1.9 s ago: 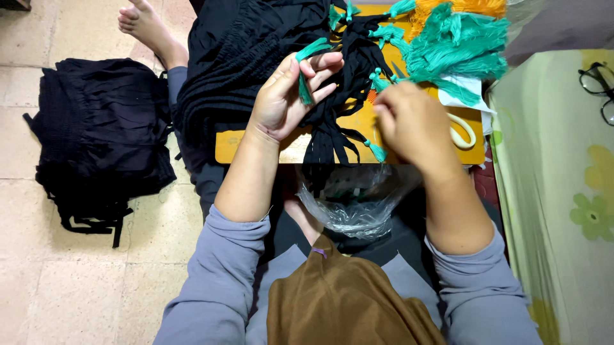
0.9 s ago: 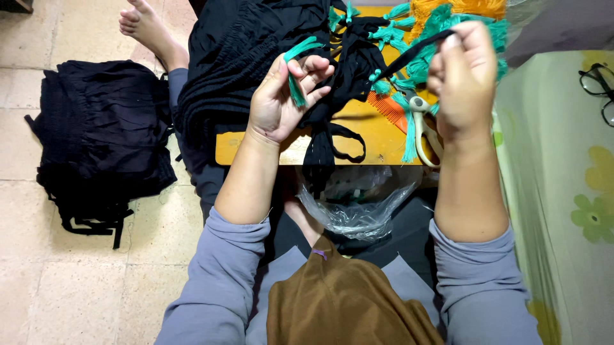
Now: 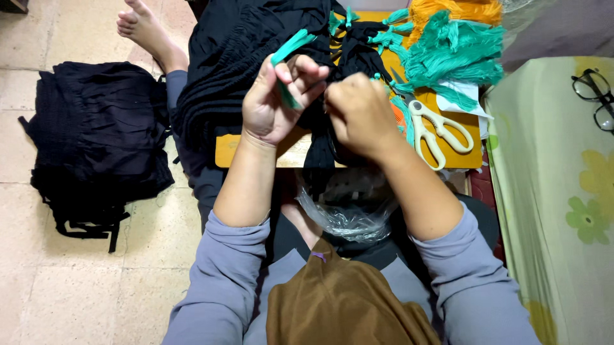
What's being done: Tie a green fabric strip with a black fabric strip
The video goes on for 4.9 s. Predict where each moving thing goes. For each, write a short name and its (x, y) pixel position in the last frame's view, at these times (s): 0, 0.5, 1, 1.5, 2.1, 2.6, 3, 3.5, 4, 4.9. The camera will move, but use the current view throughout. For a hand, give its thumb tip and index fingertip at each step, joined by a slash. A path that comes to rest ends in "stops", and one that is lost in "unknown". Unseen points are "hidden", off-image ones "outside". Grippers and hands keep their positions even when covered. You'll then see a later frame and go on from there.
green fabric strip: (279, 59) (287, 71) (293, 70) (316, 76) (305, 73) (300, 71) stops
bunch of black drawstrings with green tassels: (347, 81) (354, 74) (357, 75) (350, 91) (349, 74) (371, 49) (358, 47) (352, 48) (342, 65) (345, 61)
left hand: (269, 65)/(288, 81) (282, 79)/(297, 94) (287, 79)/(301, 96) (310, 82)/(322, 99) (303, 75)/(303, 92) (297, 72)/(300, 90) (299, 73)/(303, 89) (299, 74)/(303, 89) (296, 71)/(301, 87) (298, 71)/(306, 88)
right hand: (330, 109)/(334, 107) (365, 52)/(372, 52) (372, 72)/(378, 70) (341, 97)/(354, 98) (374, 51)/(364, 58) (445, 21)/(416, 11) (396, 39)/(380, 22) (376, 46)/(366, 8) (315, 124)/(332, 110) (330, 115)/(331, 109)

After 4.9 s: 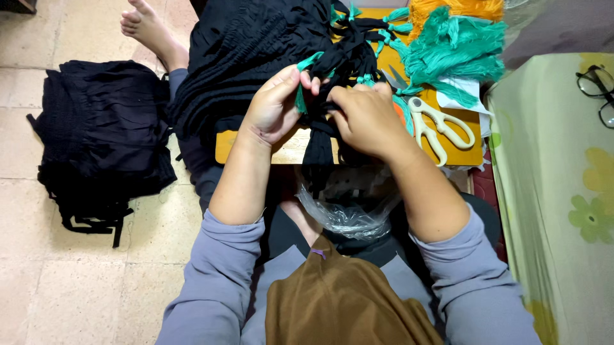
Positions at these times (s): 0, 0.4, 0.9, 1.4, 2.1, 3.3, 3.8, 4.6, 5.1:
green fabric strip: (302, 67) (310, 71) (318, 79) (306, 74) (312, 76) (312, 45) (337, 63) (304, 46) (327, 57)
bunch of black drawstrings with green tassels: (345, 59) (347, 69) (355, 66) (365, 61) (367, 53) (372, 66) (350, 84) (354, 67) (351, 69)
left hand: (298, 70)/(306, 87) (307, 76)/(315, 90) (314, 84)/(319, 102) (302, 75)/(304, 95) (307, 79)/(309, 101) (308, 52)/(317, 72) (333, 68)/(332, 85) (296, 52)/(299, 74) (321, 63)/(321, 86)
right hand: (331, 113)/(332, 108) (366, 71)/(352, 76) (367, 54)/(359, 63) (416, 54)/(399, 46) (418, 46)/(412, 23) (405, 65)/(395, 53) (356, 91)/(347, 78) (373, 87)/(364, 101) (333, 115)/(356, 119)

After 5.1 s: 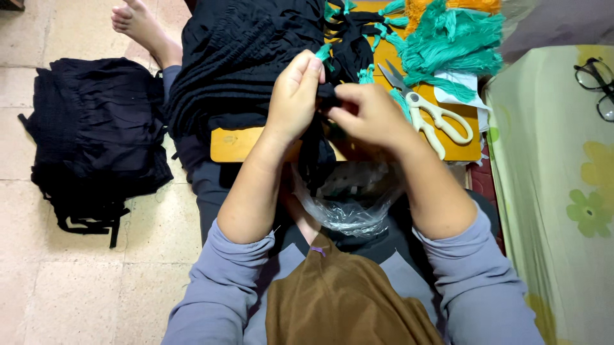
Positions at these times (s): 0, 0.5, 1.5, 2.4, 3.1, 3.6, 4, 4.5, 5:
green fabric strip: (322, 54) (318, 54) (282, 46) (304, 59) (314, 73) (314, 73) (314, 72) (328, 71) (342, 83)
bunch of black drawstrings with green tassels: (347, 65) (352, 48) stops
black fabric strip: hidden hidden (334, 142) (319, 123) (334, 120) (358, 99) (325, 117) (340, 95) (349, 98)
left hand: (317, 60)/(317, 83) (314, 62)/(328, 79) (273, 48)/(284, 71) (300, 64)/(303, 86) (309, 84)/(315, 103) (309, 86)/(316, 106) (312, 84)/(320, 102) (324, 79)/(325, 100) (338, 86)/(335, 107)
right hand: (329, 112)/(353, 116) outside (329, 113)/(330, 117) (315, 118)/(305, 94) (356, 119)/(348, 124) (387, 76)/(387, 68) (327, 114)/(327, 114) (347, 93)/(347, 87) (354, 103)/(349, 60)

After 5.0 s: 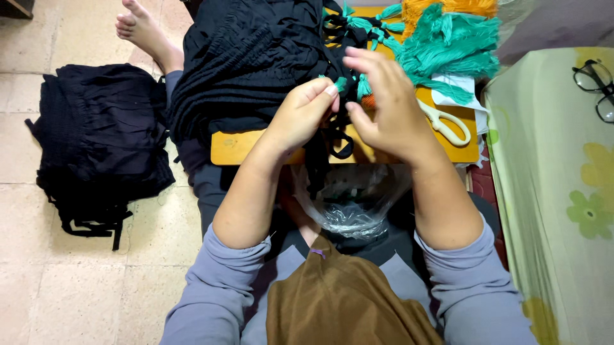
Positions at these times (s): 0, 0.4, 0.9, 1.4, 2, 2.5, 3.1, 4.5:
green fabric strip: (339, 85) (342, 87) (347, 90) (351, 97) (355, 97) (349, 106) (353, 109) (346, 114)
black fabric strip: (343, 101) (339, 118) (360, 117) (360, 117) (360, 117) hidden hidden hidden
left hand: (335, 89)/(333, 110) (342, 94)/(341, 113) (338, 95)/(337, 115) (348, 89)/(360, 110) (349, 106)/(355, 124) (350, 108)/(355, 127) (349, 118)/(359, 130) (333, 115)/(342, 102)
right hand: (351, 105)/(345, 63) (342, 96)/(329, 74) (361, 73)/(353, 76) (368, 74)/(362, 80) (375, 73)/(368, 81) (359, 96)/(347, 89) (356, 99)/(354, 87) (359, 103)/(348, 92)

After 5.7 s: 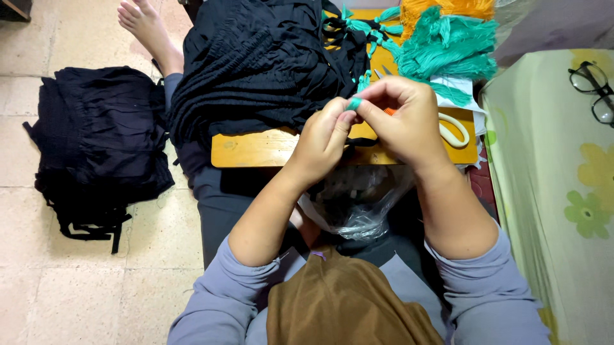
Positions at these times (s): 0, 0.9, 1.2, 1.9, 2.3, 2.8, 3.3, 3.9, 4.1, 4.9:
green fabric strip: (354, 103) (351, 102) (378, 89) (399, 78) (370, 93) (358, 100) (354, 104) hidden hidden hidden
black fabric strip: hidden hidden (351, 105) (344, 86) (337, 77) (324, 87) (338, 100) (356, 102) (353, 102) (352, 95)
left hand: (349, 107)/(359, 116) (350, 108)/(349, 118) (361, 114)/(349, 89) (336, 95)/(336, 83) (330, 83)/(326, 57) (332, 89)/(339, 84) (342, 102)/(339, 96) (349, 105)/(351, 92) (346, 100)/(345, 95) (346, 96)/(349, 92)
right hand: (358, 102)/(354, 94) (351, 101)/(349, 97) (387, 81)/(386, 79) (414, 70)/(412, 68) (379, 89)/(378, 86) (365, 97)/(362, 92) (362, 100)/(360, 96) (363, 100)/(359, 97) (361, 100)/(358, 96) (358, 96)/(355, 93)

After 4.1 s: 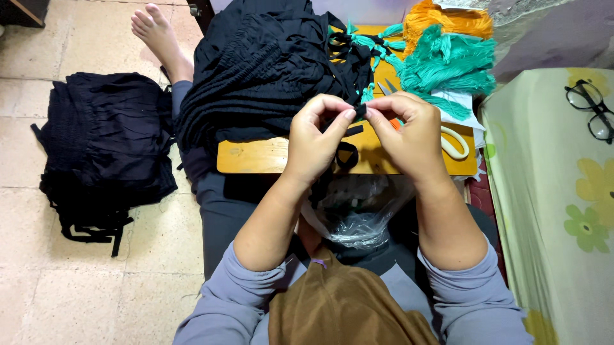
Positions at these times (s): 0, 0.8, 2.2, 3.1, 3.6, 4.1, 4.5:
black fabric strip: (359, 112) (358, 105) (362, 118) (358, 118) (357, 127) (358, 129) (363, 125)
left hand: (352, 110)/(351, 105) (353, 106)/(355, 102) (359, 117)/(358, 108) (360, 124)/(363, 115) (356, 128)/(361, 124) (351, 111)/(362, 124) (359, 122)/(363, 131)
right hand: (367, 110)/(364, 106) (364, 106)/(362, 103) (378, 98)/(358, 110) (369, 114)/(370, 108) (365, 127)/(361, 117) (369, 120)/(360, 123) (370, 123)/(363, 114)

